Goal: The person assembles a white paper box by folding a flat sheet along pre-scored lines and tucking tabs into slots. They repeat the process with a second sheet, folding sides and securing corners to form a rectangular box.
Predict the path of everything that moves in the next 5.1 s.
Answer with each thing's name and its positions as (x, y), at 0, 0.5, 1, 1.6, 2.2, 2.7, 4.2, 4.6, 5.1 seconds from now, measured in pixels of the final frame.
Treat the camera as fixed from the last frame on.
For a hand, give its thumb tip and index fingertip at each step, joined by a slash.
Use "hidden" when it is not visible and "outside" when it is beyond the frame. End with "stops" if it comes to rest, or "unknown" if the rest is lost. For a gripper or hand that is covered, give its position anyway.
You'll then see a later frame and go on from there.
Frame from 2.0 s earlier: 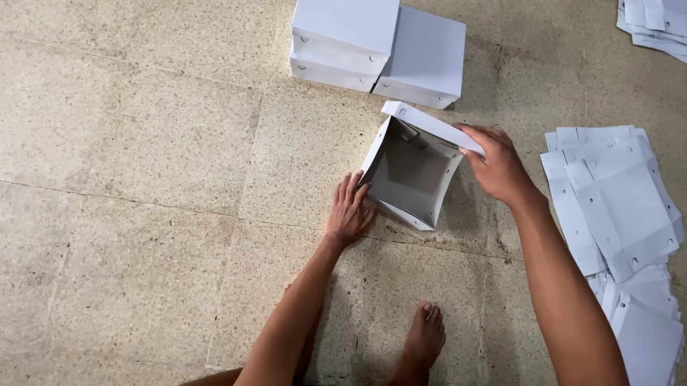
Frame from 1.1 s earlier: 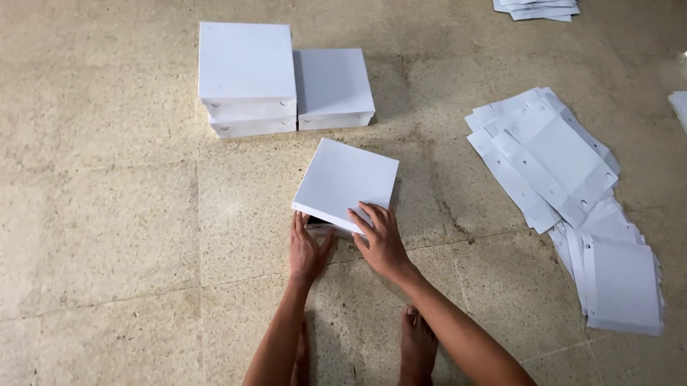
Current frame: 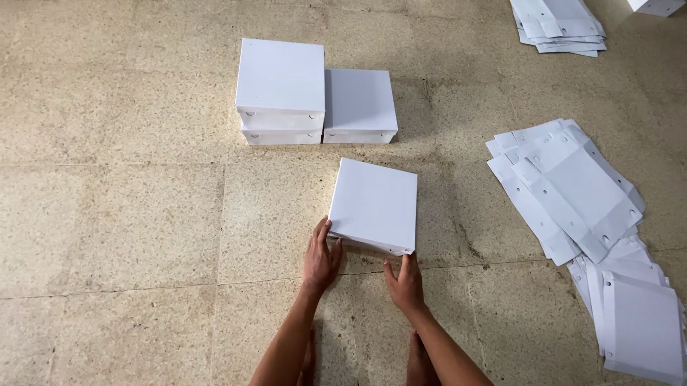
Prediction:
white paper box with lid: (372, 207) (360, 185) (369, 182) (373, 179) (373, 182) (370, 181) (397, 156) (379, 186) (355, 201)
left hand: (341, 241)/(329, 222) (351, 228)/(329, 218) (367, 220)/(348, 187) (347, 210)/(339, 188) (358, 216)/(351, 195) (353, 213)/(347, 193) (330, 184)/(365, 184) (384, 210)/(369, 168) (405, 226)/(393, 191)
right hand: (386, 262)/(403, 242) (397, 223)/(407, 209) (381, 218)/(392, 199) (395, 213)/(402, 202) (381, 221)/(383, 208) (381, 220)/(383, 207) (440, 220)/(422, 192) (395, 212)/(406, 181) (411, 209)/(416, 205)

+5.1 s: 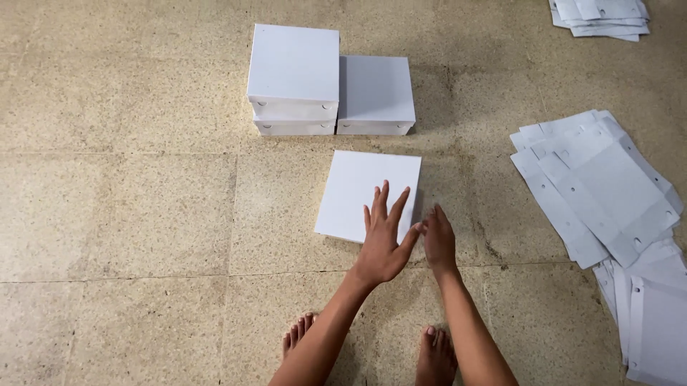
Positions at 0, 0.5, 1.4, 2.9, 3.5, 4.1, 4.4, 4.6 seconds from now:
white paper box with lid: (370, 196) (384, 206) (471, 173) (381, 88) stops
left hand: (423, 226)/(411, 188) (334, 200)/(330, 192) (391, 222)/(392, 197) (386, 231)/(386, 211) (385, 233)/(385, 213) (495, 251)/(510, 231) (590, 230)/(612, 203) (586, 233)/(590, 203)
right hand: (429, 206)/(434, 201) (426, 217)/(428, 217) (515, 184)/(514, 188) (407, 203)/(415, 182) (484, 266)/(492, 249) (526, 279)/(551, 271) (526, 276)/(550, 270) (531, 274)/(550, 270)

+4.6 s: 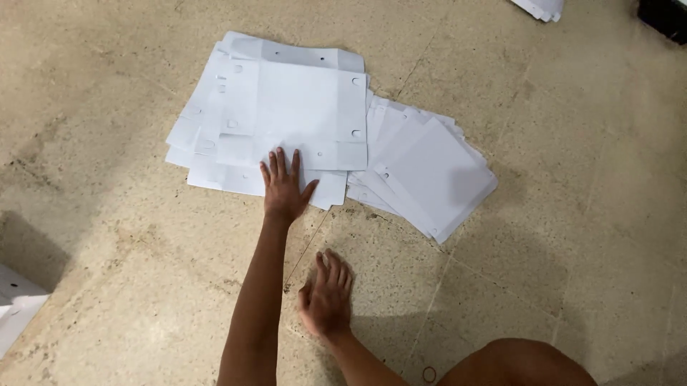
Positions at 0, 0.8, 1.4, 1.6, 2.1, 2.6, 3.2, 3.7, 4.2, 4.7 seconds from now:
flat white and grey box sheet: (294, 105) (296, 112) (191, 92) (41, 136) (157, 362) (155, 377) outside outside (145, 383) (160, 366)
left hand: (318, 179)/(295, 149) (292, 183)/(298, 166) (109, 165)/(130, 183) outside/(6, 247) outside outside outside outside outside outside
right hand: (306, 283)/(319, 255) (309, 284)/(319, 255) (307, 287)/(316, 259) (306, 289)/(315, 261) (309, 294)/(318, 270) (299, 295)/(296, 275) (186, 366)/(163, 347) outside outside/(218, 379) (148, 309)/(157, 300)

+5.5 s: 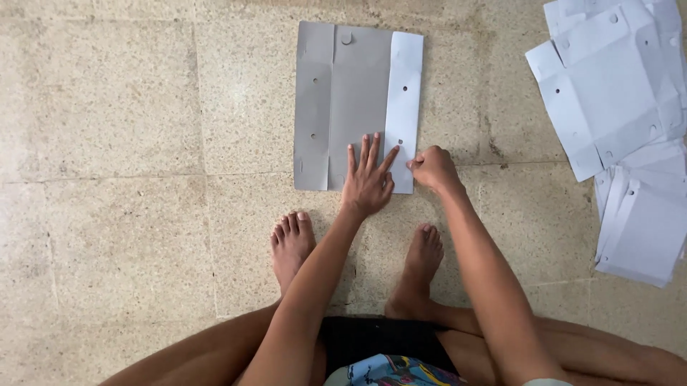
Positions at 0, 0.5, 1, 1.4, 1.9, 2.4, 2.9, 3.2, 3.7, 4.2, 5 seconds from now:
flat white and grey box sheet: (360, 107) (360, 106) (359, 108) (360, 105) (359, 106) (362, 108) (373, 111) (379, 113) (379, 113) (377, 112) (385, 112)
left hand: (389, 176)/(398, 146) (389, 175)/(398, 146) (387, 176)/(397, 147) (390, 173)/(396, 143) (387, 177)/(397, 147) (353, 129)/(351, 106) (337, 120)/(333, 117) (355, 163)/(357, 137) (347, 180)/(351, 164) (350, 178)/(347, 170) (346, 180)/(347, 169)
right hand: (413, 164)/(415, 163) (416, 173)/(418, 166) (416, 83)/(421, 81) (423, 74)/(422, 69) (410, 158)/(402, 141) (408, 156)/(403, 142) (410, 155)/(402, 144) (410, 158)/(403, 144) (410, 160)/(403, 146) (343, 157)/(343, 155) (344, 82)/(344, 82)

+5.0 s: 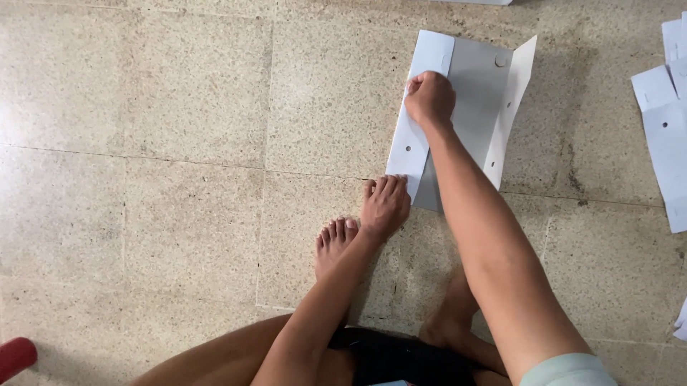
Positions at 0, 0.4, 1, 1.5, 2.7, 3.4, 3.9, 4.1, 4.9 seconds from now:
flat white and grey box sheet: (453, 123) (455, 123) (455, 130) (461, 131) (432, 121) (433, 124) (432, 124) (432, 124) (430, 118)
left hand: (401, 190)/(404, 179) (402, 190)/(402, 176) (402, 189)/(403, 184) (405, 186)/(408, 173) (404, 170)/(408, 140) (418, 180)/(401, 140) (413, 182)/(399, 143) (414, 181)/(400, 141) (355, 150)/(347, 108)
right hand: (412, 87)/(412, 87) (412, 72)/(413, 64) (458, 157)/(454, 132) (493, 165)/(518, 143) (424, 172)/(438, 143) (435, 174)/(452, 149) (435, 177)/(451, 153) (436, 176)/(451, 152) (494, 165)/(537, 143)

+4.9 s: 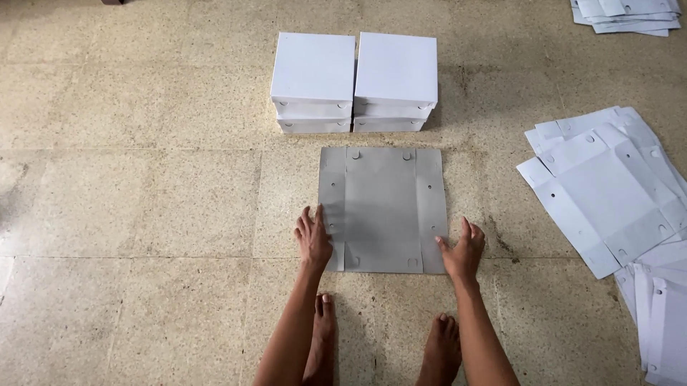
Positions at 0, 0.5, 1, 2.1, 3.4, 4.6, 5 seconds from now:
left hand: (328, 239)/(319, 207) (341, 270)/(336, 221) (331, 266)/(336, 224) (325, 231)/(341, 199) (365, 275)/(352, 223) (353, 237)/(360, 222) (381, 259)/(381, 249)
right hand: (438, 240)/(465, 220) (429, 268)/(423, 235) (437, 271)/(424, 234) (431, 242)/(426, 223) (426, 251)/(425, 230) (416, 254)/(408, 232) (431, 251)/(430, 230)

